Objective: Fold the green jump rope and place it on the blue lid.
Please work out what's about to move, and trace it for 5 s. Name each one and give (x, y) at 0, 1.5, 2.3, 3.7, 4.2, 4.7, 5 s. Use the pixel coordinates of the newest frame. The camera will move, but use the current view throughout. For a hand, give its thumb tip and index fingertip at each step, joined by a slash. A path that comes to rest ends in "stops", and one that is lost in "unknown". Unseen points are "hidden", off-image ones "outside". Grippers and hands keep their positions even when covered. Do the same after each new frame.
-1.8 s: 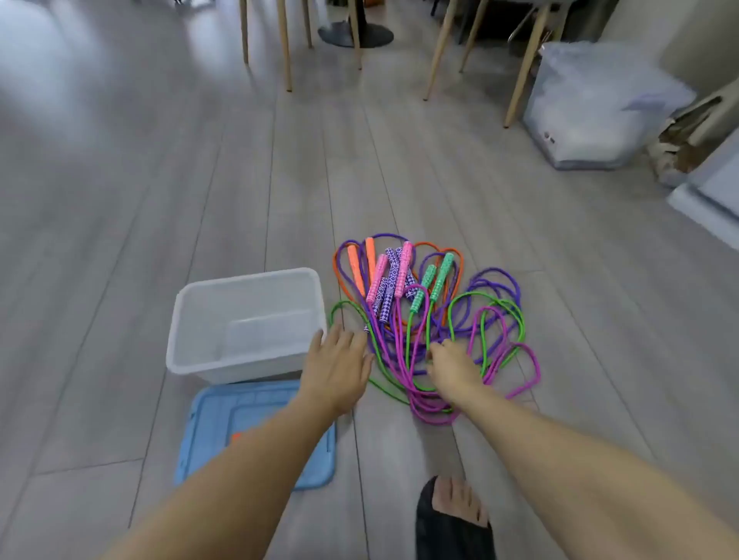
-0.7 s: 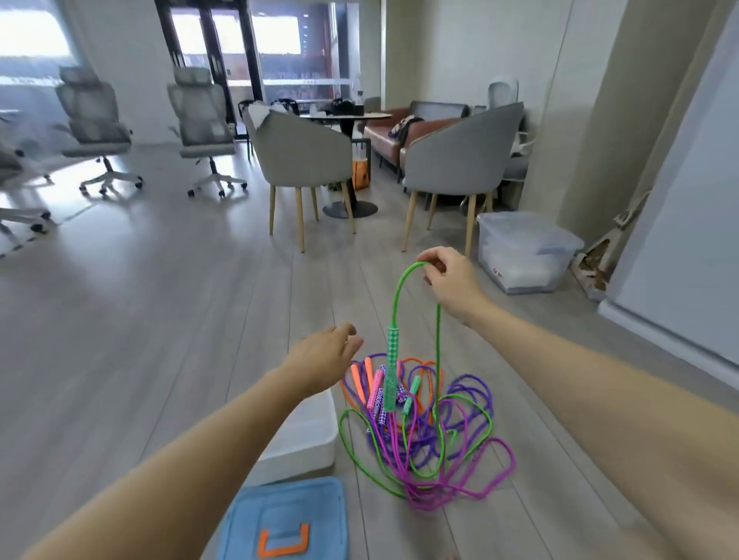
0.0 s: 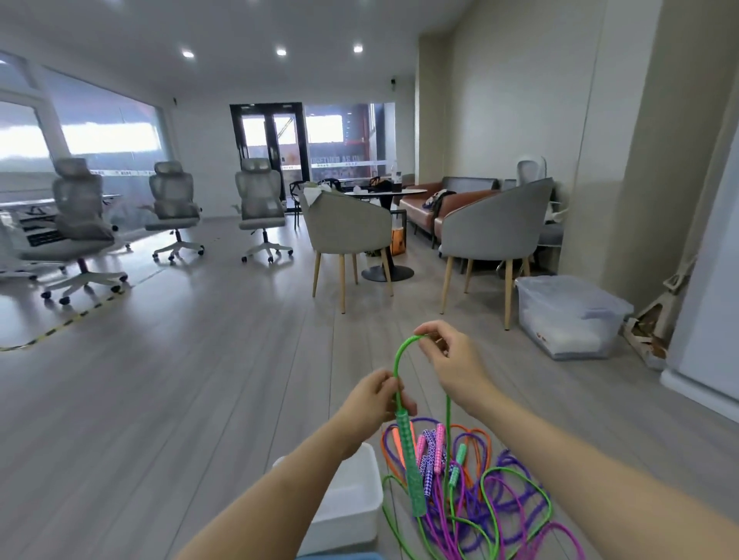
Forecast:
green jump rope: (416, 421) (386, 392) (332, 382) (347, 386) (373, 385) (358, 380) (329, 380)
left hand: (391, 380)/(401, 392) (385, 357)/(399, 359) (324, 331)/(333, 339) (340, 350)/(351, 356) (372, 358)/(384, 359) (342, 350)/(355, 350) (312, 346)/(321, 347)
right hand: (421, 339)/(416, 335) (391, 356)/(399, 358) (406, 386)/(405, 392) (417, 348)/(411, 355) (382, 357)/(382, 355) (367, 383)/(366, 375) (382, 403)/(378, 407)

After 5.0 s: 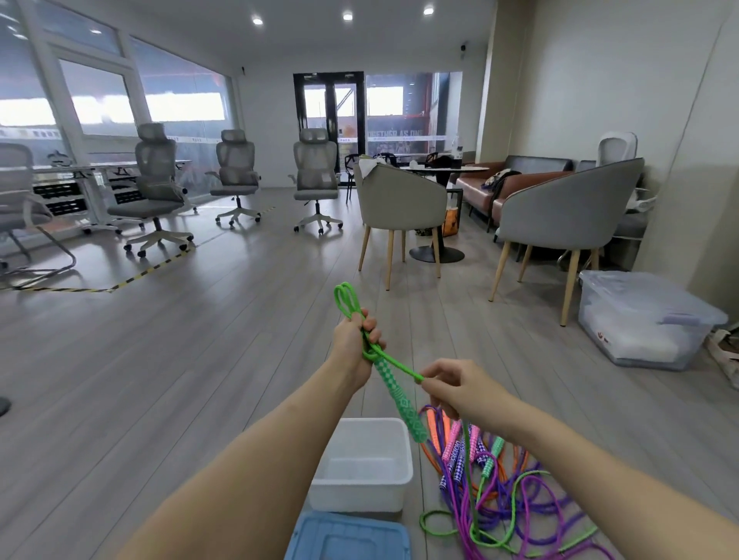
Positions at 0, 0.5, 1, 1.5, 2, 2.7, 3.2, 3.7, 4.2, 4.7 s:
green jump rope: (372, 351) (393, 367) (400, 385) (375, 359) (400, 360) (342, 338) (372, 361) (384, 380) (386, 366) (407, 361)
left hand: (357, 316)/(366, 317) (399, 326)/(411, 339) (426, 346)/(428, 363) (392, 328)/(395, 339) (407, 321)/(421, 325) (321, 301)/(334, 308) (391, 322)/(396, 341) (423, 346)/(421, 362) (408, 328)/(404, 342) (421, 313)/(432, 330)
right hand: (424, 382)/(419, 385) (428, 357)/(423, 356) (427, 355)/(443, 347) (472, 340)/(471, 354) (434, 324)/(432, 321) (398, 381)/(386, 381) (412, 345)/(411, 347) (420, 349)/(438, 351) (469, 338)/(464, 341) (429, 333)/(423, 323)

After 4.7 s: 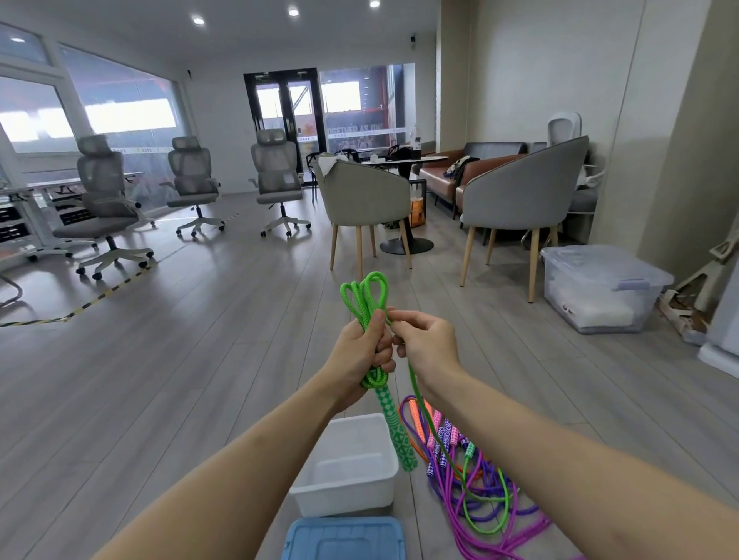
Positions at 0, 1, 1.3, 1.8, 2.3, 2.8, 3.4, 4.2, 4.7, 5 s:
green jump rope: (374, 358) (312, 336) (340, 355) (356, 380) (349, 371) (362, 361) (296, 334) (347, 376) (331, 367) (334, 348)
left hand: (382, 308)/(396, 324) (304, 282)/(315, 299) (356, 317)/(362, 338) (393, 347)/(392, 370) (375, 340)/(371, 359) (371, 326)/(383, 340) (283, 291)/(292, 303) (368, 338)/(376, 361) (359, 340)/(345, 351) (363, 320)/(358, 328)
right hand: (394, 326)/(387, 317) (407, 359)/(406, 369) (387, 345)/(385, 345) (395, 353)/(406, 354) (435, 321)/(422, 327) (382, 341)/(375, 340) (375, 381)/(366, 389) (369, 355)/(370, 358) (399, 342)/(405, 342) (391, 266)/(388, 277)

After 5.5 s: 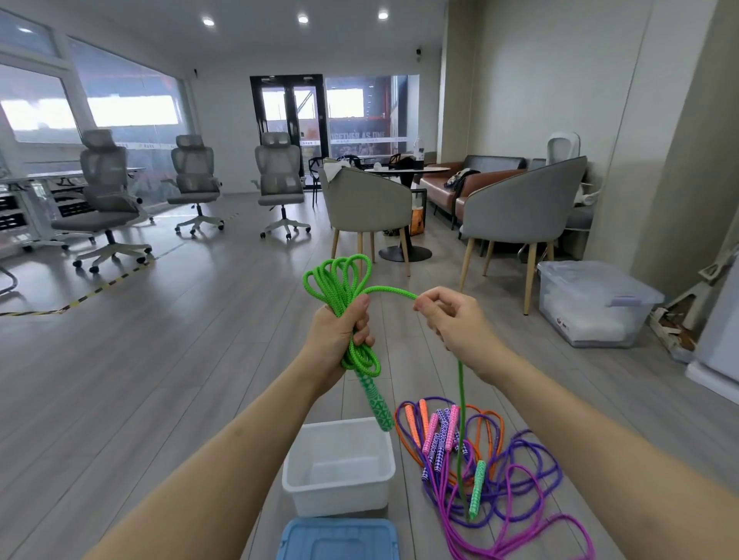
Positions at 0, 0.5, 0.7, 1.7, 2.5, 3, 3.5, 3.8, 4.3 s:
green jump rope: (352, 329) (376, 346) (382, 346) (339, 322) (384, 362) (379, 353) (372, 366) (395, 411) (394, 399)
left hand: (369, 298)/(361, 309) (394, 312)/(391, 329) (397, 313)/(398, 326) (328, 286)/(337, 300) (411, 342)/(421, 353) (398, 328)/(405, 345) (406, 345)/(403, 353) (417, 434)/(412, 419) (411, 395)/(387, 377)
right hand: (418, 296)/(412, 309) (432, 306)/(430, 306) (421, 309)/(415, 298) (391, 364)/(382, 363) (396, 359)/(398, 356) (392, 351)/(402, 353) (414, 366)/(419, 370) (430, 402)/(447, 413) (409, 382)/(422, 400)

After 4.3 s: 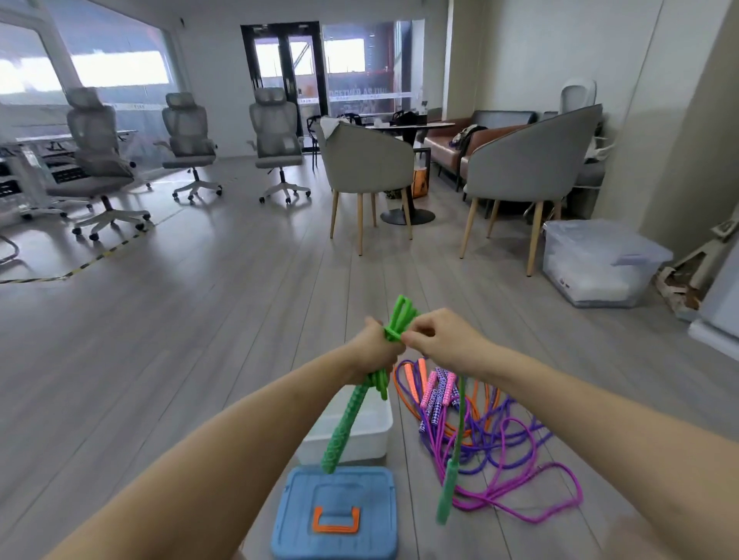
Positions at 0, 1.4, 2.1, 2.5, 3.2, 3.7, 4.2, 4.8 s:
green jump rope: (387, 352) (403, 294) (419, 384) (410, 332) (428, 329) (404, 340) (421, 297) (427, 298)
left hand: (404, 348)/(381, 332) (406, 282)/(401, 283) (428, 380)/(416, 380) (420, 321)/(404, 328) (429, 321)/(422, 328) (409, 333)/(402, 335) (417, 285)/(421, 290) (426, 304)/(438, 302)
right hand: (402, 335)/(414, 352) (421, 299)/(415, 307) (419, 346)/(441, 360) (433, 317)/(432, 338) (438, 341)/(454, 351) (419, 324)/(426, 345) (428, 289)/(427, 308) (435, 289)/(421, 289)

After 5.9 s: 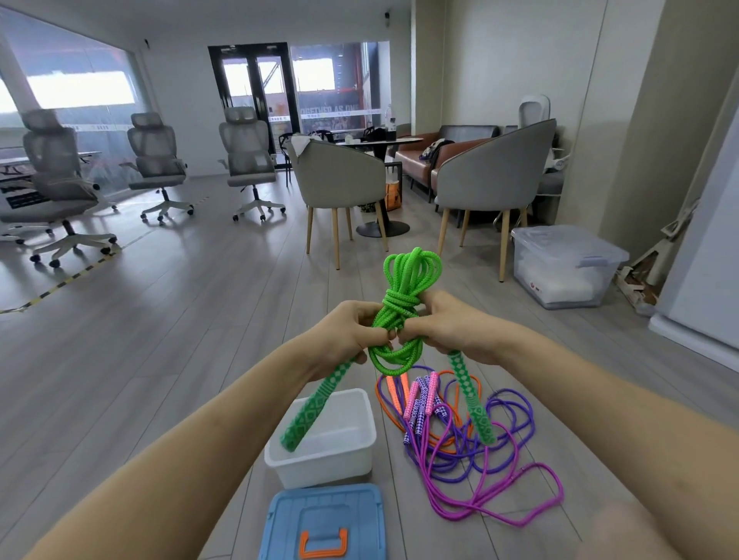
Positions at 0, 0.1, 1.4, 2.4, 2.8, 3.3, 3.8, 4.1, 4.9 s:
green jump rope: (401, 314) (401, 309) (392, 315) (374, 283) (371, 276) (370, 277) (378, 277) (377, 278) (377, 272)
left hand: (392, 339)/(406, 327) (394, 337)/(407, 321) (371, 285)/(392, 302) (355, 258)/(375, 276) (354, 257)/(375, 268) (364, 258)/(377, 274) (390, 266)/(387, 278) (397, 273)/(389, 291) (401, 277)/(397, 282)
right hand: (397, 337)/(390, 314) (401, 331)/(391, 309) (401, 314)/(412, 329) (392, 311)/(405, 315) (396, 285)/(378, 298) (376, 314)/(369, 306) (389, 314)/(380, 304) (386, 313)/(378, 313) (397, 302)/(396, 291)

